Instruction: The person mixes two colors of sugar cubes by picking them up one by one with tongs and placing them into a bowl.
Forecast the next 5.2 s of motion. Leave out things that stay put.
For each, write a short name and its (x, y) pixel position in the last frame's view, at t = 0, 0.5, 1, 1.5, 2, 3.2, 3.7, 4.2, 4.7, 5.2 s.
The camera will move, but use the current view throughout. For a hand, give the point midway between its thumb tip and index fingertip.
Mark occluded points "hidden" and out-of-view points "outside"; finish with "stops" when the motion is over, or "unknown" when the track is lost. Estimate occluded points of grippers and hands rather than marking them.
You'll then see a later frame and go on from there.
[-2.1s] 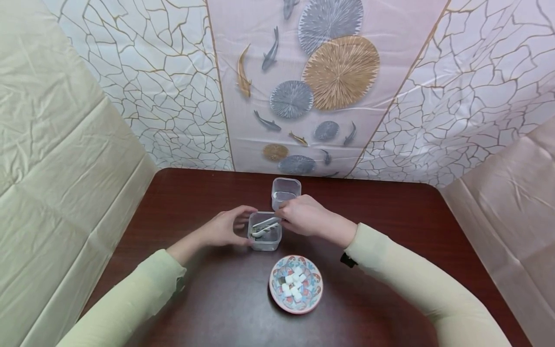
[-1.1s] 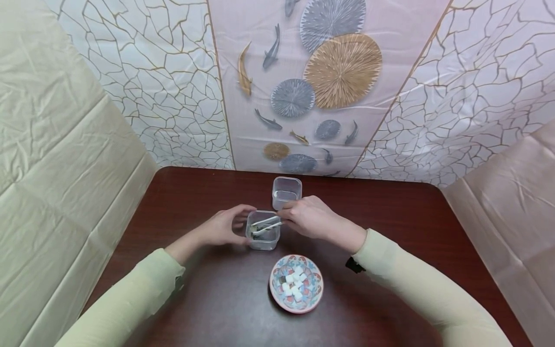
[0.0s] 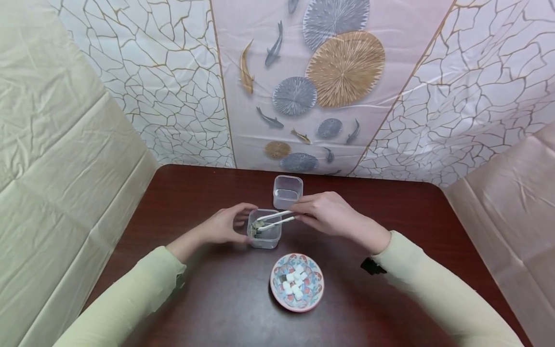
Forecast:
white tongs: (279, 219) (296, 224) (302, 228) (315, 260) (316, 260) (280, 220) (273, 224) stops
brown sugar cube: (260, 225) (274, 229) (281, 233) (293, 270) stops
right hand: (298, 214) (317, 219) (324, 223) (335, 252) (335, 253) (298, 215) (293, 217) stops

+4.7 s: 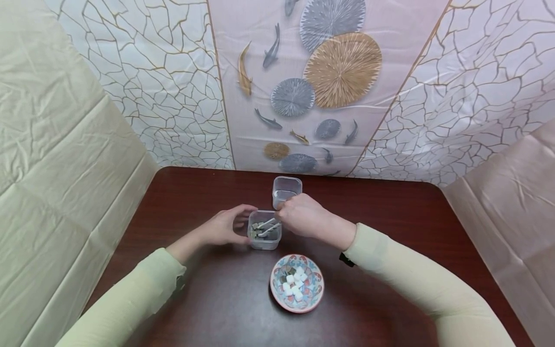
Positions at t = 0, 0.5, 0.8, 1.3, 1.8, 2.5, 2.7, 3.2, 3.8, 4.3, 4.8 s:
white tongs: (270, 226) (269, 226) (271, 225) (284, 220) (306, 242) (313, 265) (312, 261) (302, 232) (281, 208) (277, 210) (274, 213)
brown sugar cube: hidden hidden hidden (268, 227) (286, 251) (294, 277) (295, 281) (298, 291) stops
right hand: (289, 219) (288, 218) (290, 218) (304, 216) (327, 235) (332, 256) (331, 251) (323, 225) (300, 203) (296, 206) (293, 207)

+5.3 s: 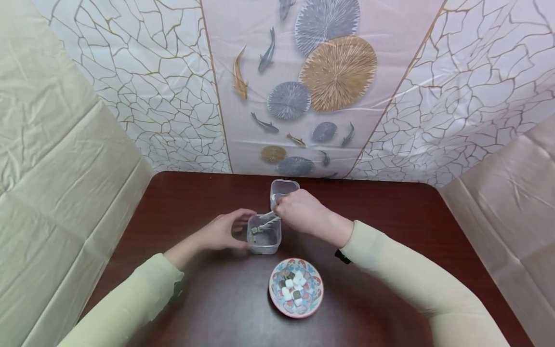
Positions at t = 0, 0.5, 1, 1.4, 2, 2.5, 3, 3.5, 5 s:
white tongs: (271, 219) (275, 214) (276, 220) (272, 224) (267, 230) (267, 229) (270, 227) (287, 229) (292, 236)
brown sugar cube: (260, 229) (260, 229) (260, 229) (260, 229) (259, 232) (258, 234) (259, 233) (270, 236) (297, 284)
right hand: (290, 213) (295, 210) (297, 215) (291, 218) (288, 223) (286, 222) (288, 221) (305, 221) (313, 229)

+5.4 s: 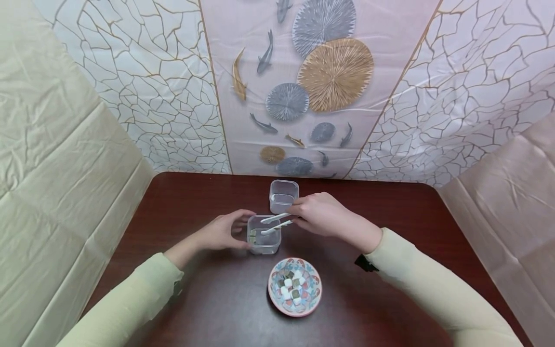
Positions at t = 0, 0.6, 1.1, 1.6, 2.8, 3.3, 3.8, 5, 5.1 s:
white tongs: (277, 222) (269, 226) (266, 227) (264, 227) (269, 228) (268, 227) (271, 225) (296, 250) (290, 240)
brown sugar cube: hidden hidden hidden hidden (258, 234) (257, 235) (256, 232) (279, 293) (279, 293)
right hand: (296, 218) (289, 219) (284, 219) (282, 219) (287, 219) (287, 219) (290, 218) (316, 242) (310, 233)

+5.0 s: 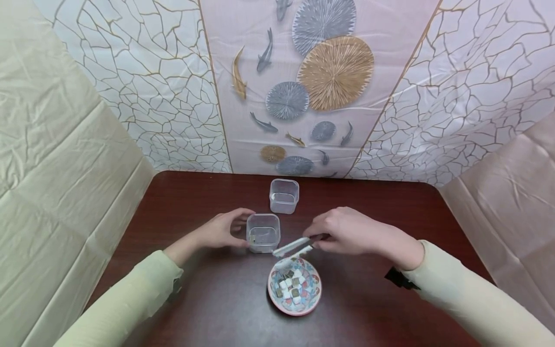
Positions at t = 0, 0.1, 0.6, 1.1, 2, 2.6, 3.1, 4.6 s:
white tongs: (296, 249) (290, 239) (270, 225) (265, 227) (265, 227) (263, 227) (272, 224) (307, 262)
right hand: (316, 241) (310, 232) (288, 218) (283, 218) (284, 219) (281, 221) (291, 219) (326, 251)

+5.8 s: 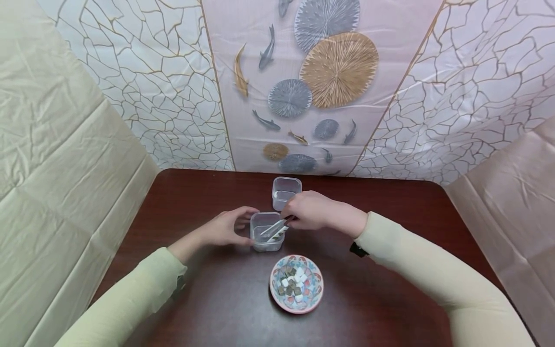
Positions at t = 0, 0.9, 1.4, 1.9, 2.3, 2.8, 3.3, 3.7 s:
white tongs: (277, 229) (268, 230) (271, 226) (285, 224) (299, 242) (316, 262) (313, 257) (290, 229)
brown sugar cube: hidden (255, 238) (257, 234) (267, 231) (281, 250) (298, 274) (306, 287) (306, 287)
right hand: (293, 222) (284, 222) (289, 219) (306, 218) (321, 235) (337, 254) (334, 247) (311, 223)

